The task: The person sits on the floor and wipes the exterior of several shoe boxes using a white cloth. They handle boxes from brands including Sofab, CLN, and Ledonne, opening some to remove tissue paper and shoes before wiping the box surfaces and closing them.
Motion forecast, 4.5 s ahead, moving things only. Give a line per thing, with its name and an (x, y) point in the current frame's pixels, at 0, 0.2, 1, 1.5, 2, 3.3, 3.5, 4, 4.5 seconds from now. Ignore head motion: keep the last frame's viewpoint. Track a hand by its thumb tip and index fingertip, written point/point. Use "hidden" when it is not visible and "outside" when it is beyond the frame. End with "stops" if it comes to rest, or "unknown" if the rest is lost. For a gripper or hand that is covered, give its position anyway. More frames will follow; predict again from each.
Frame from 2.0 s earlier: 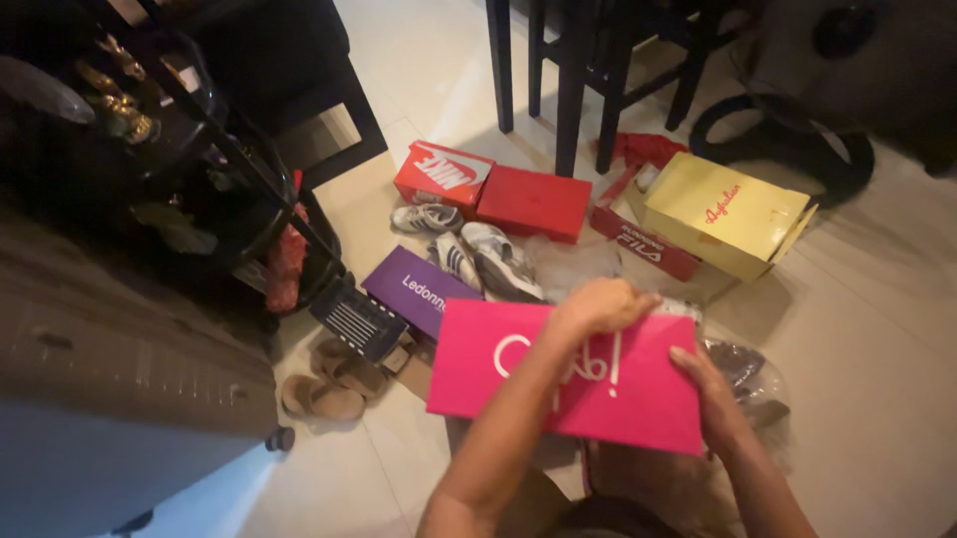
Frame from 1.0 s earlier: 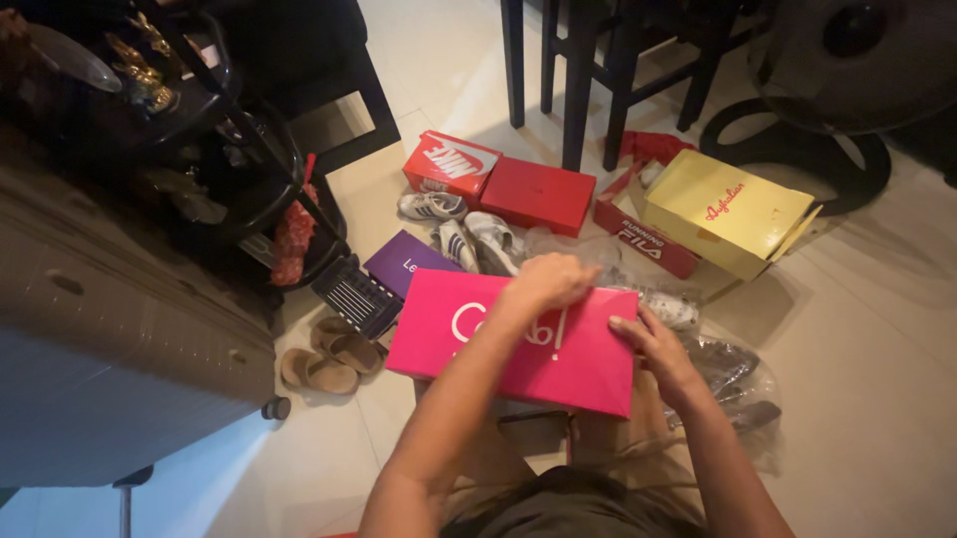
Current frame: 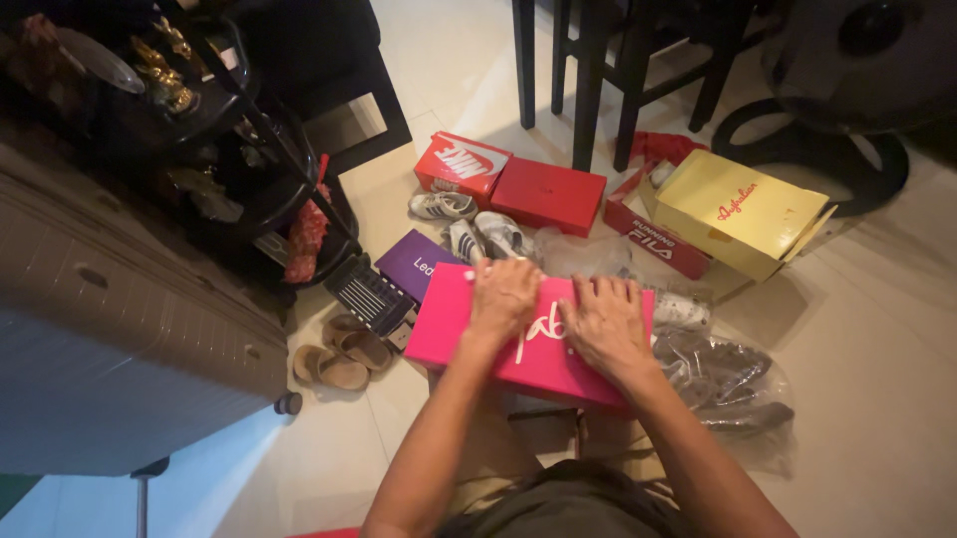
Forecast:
white wiping cloth: (476, 272) (466, 256) (511, 288) (492, 305) (568, 337) (503, 334) (478, 318) (437, 274) (414, 324)
left hand: (538, 280)/(530, 278) (493, 272)/(484, 262) (528, 325)/(522, 292) (492, 347)/(501, 316) (578, 383)/(585, 352) (527, 364)/(520, 340) (502, 351)/(499, 324) (458, 289)/(445, 263) (424, 326)/(420, 323)

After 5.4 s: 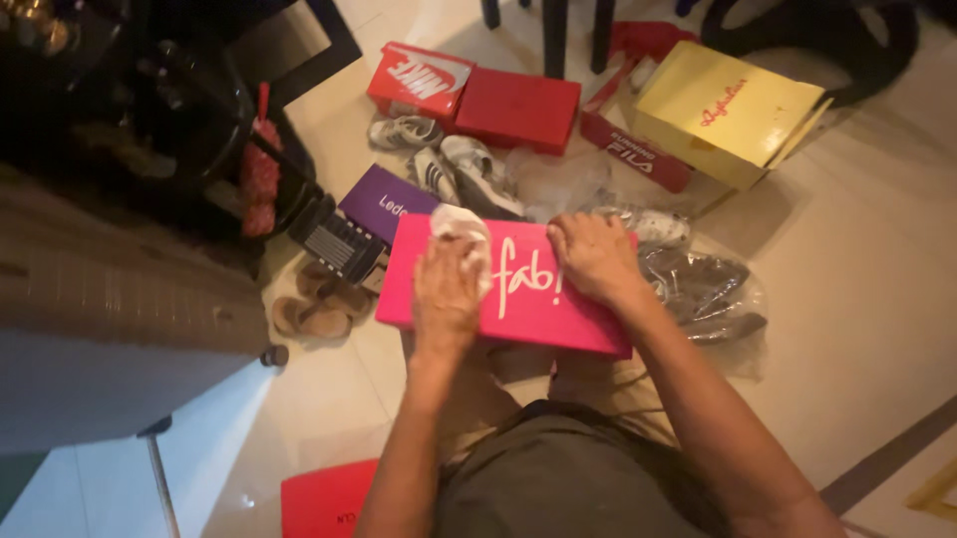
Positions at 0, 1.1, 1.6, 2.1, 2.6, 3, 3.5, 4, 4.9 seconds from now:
pink Sofab shoe box: (508, 284) (509, 289) (503, 288) (513, 287) (501, 283) (507, 281) (511, 273) (505, 265) (506, 273)
white wiping cloth: (459, 233) (515, 242) (543, 244) (465, 213) (393, 252) (381, 270) (525, 276) (600, 304) (534, 228)
left hand: (480, 261)/(468, 241) (526, 216)/(508, 229) (567, 226)/(558, 235) (464, 210)/(456, 209) (392, 232)/(388, 228) (387, 285)/(376, 261) (508, 315)/(526, 279) (575, 358)/(605, 329) (545, 270)/(552, 229)
right hand: (552, 232)/(557, 229) (562, 238)/(560, 209) (567, 227)/(572, 201) (540, 233)/(564, 225) (537, 232)/(559, 226) (539, 225)/(561, 226) (542, 209)/(561, 212) (541, 208)/(561, 211) (552, 215)/(560, 211)

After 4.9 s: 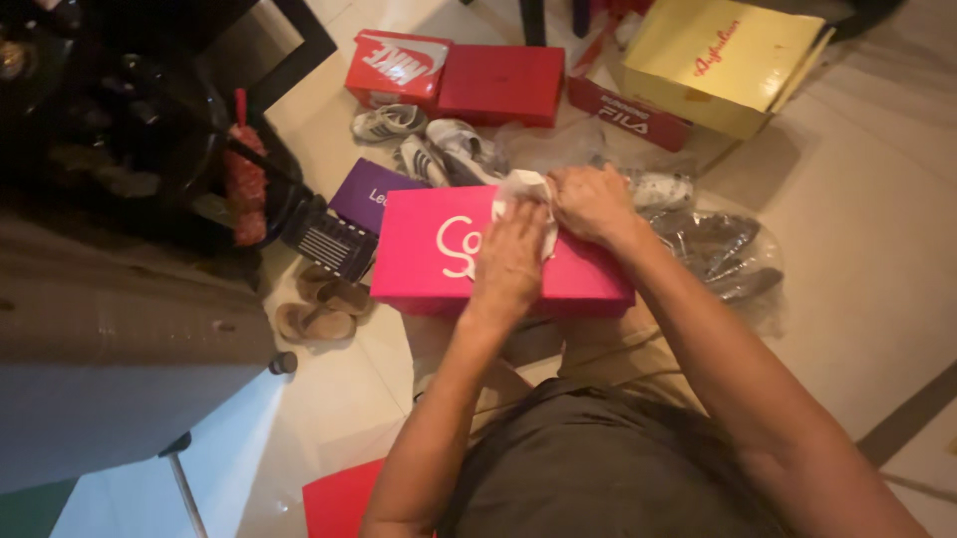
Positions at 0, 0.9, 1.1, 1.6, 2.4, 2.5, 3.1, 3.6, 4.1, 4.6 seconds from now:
pink Sofab shoe box: (502, 250) (488, 246) (486, 249) (495, 245) (488, 242) (487, 243) (504, 252) (496, 263) (511, 245) (760, 260)
white wiping cloth: (525, 200) (534, 171) (534, 174) (534, 181) (534, 193) (537, 192) (570, 203) (644, 208) (668, 208) (757, 330)
left hand: (540, 243)/(543, 200) (549, 192)/(537, 177) (607, 173)/(590, 183) (565, 162)/(547, 178) (530, 219)/(529, 201) (532, 220)/(530, 203) (559, 233)/(563, 213) (621, 230)/(628, 210) (640, 227)/(645, 209) (740, 332)/(738, 314)
right hand: (544, 185)/(553, 180) (586, 218)/(595, 196) (590, 223)/(600, 199) (595, 221)/(601, 198) (576, 219)/(587, 193) (577, 223)/(589, 197) (610, 240)/(608, 217) (599, 260)/(599, 234) (621, 264)/(612, 242) (833, 359)/(821, 347)

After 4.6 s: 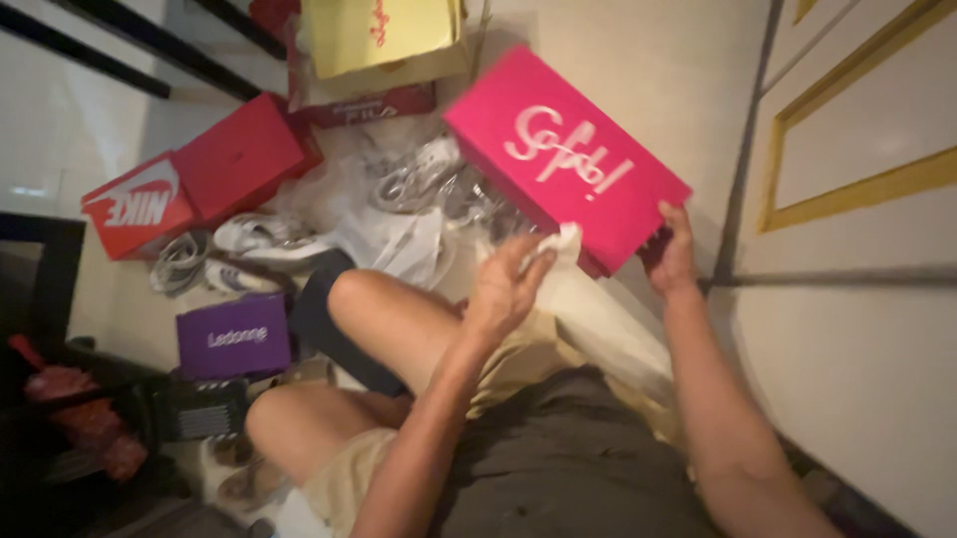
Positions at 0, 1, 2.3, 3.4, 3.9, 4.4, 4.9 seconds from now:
pink Sofab shoe box: (565, 157) (664, 199) (630, 203) stops
white wiping cloth: (561, 244) (553, 278) (343, 302) outside outside outside (439, 488)
red CLN shoe box: hidden hidden outside outside outside outside (365, 477)
left hand: (546, 256)/(540, 239) (555, 281)/(549, 270) (334, 307)/(338, 295) outside outside (455, 532)/outside (437, 481)/(433, 487)
right hand: (665, 206)/(657, 197) (689, 269)/(680, 258) (391, 258)/(372, 239) (348, 516)/(345, 509) (369, 495)/(369, 487) (402, 471)/(400, 469) (392, 461)/(391, 439)

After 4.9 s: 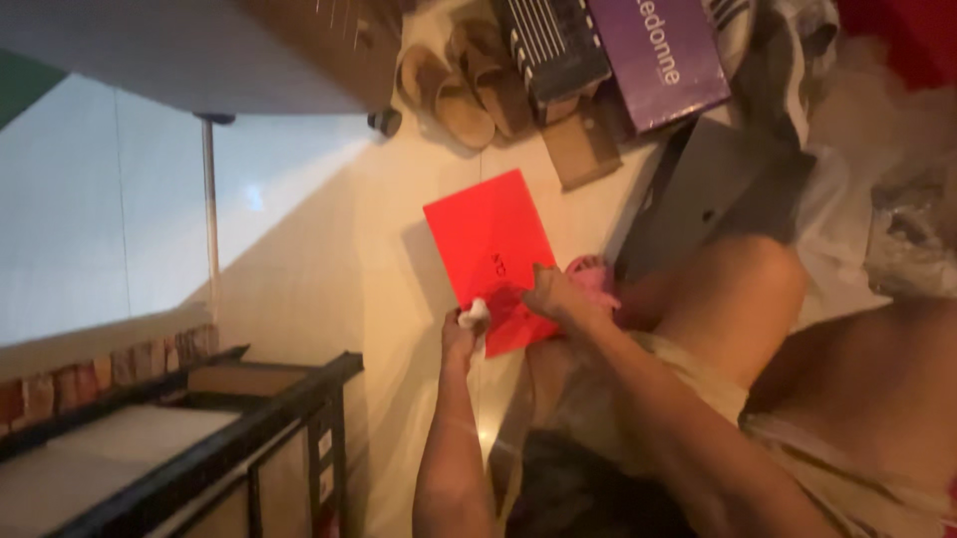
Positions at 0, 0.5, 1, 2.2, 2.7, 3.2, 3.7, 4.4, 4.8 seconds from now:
white wiping cloth: (474, 317) (478, 331) (470, 333) (449, 339) (440, 333) (406, 321) (482, 294) (665, 287) (663, 246)
red CLN shoe box: (493, 260) (497, 265) (498, 266) (484, 267) (475, 266) (434, 226) (673, 165) (818, 266) (792, 255)
left hand: (485, 317)/(469, 305) (490, 324)/(471, 301) (450, 307)/(468, 300) (440, 315)/(469, 310) (461, 320)/(465, 310) (432, 303)/(432, 284) (530, 294)/(536, 238) (714, 281)/(712, 268) (685, 266)/(653, 219)
right hand: (525, 292)/(536, 271) (541, 281)/(563, 265) (537, 287)/(552, 275) (521, 279)/(539, 271) (519, 271)/(528, 264) (506, 238)/(511, 195) (903, 379)/(941, 175) (851, 282)/(880, 271) (831, 283)/(849, 280)

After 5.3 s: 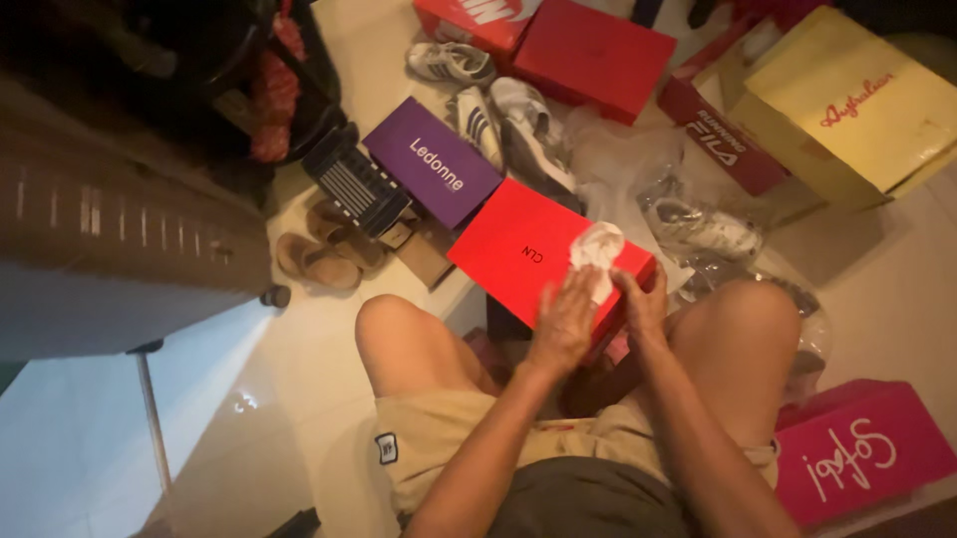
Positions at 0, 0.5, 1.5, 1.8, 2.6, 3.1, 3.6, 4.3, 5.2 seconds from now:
white wiping cloth: (597, 254) (573, 235) (564, 259) (552, 277) (591, 281) (549, 282) (650, 272) (669, 279) (612, 330)
red CLN shoe box: (549, 262) (549, 265) (546, 270) (547, 284) (552, 274) (553, 272) (541, 263) stops
left hand: (591, 305)/(593, 269) (586, 270)/(586, 250) (576, 307)/(570, 274) (576, 308)/(566, 278) (594, 323)/(595, 297) (563, 311)/(559, 290) (619, 354)/(640, 295) (631, 342)/(641, 299) (594, 371)/(608, 356)
right hand: (618, 271)/(647, 255) (619, 265)/(649, 254) (612, 270)/(641, 250) (605, 278)/(634, 258) (632, 271)/(649, 263) (631, 269)/(653, 263) (666, 269)/(642, 267) (681, 267)/(650, 258) (641, 259)/(629, 256)

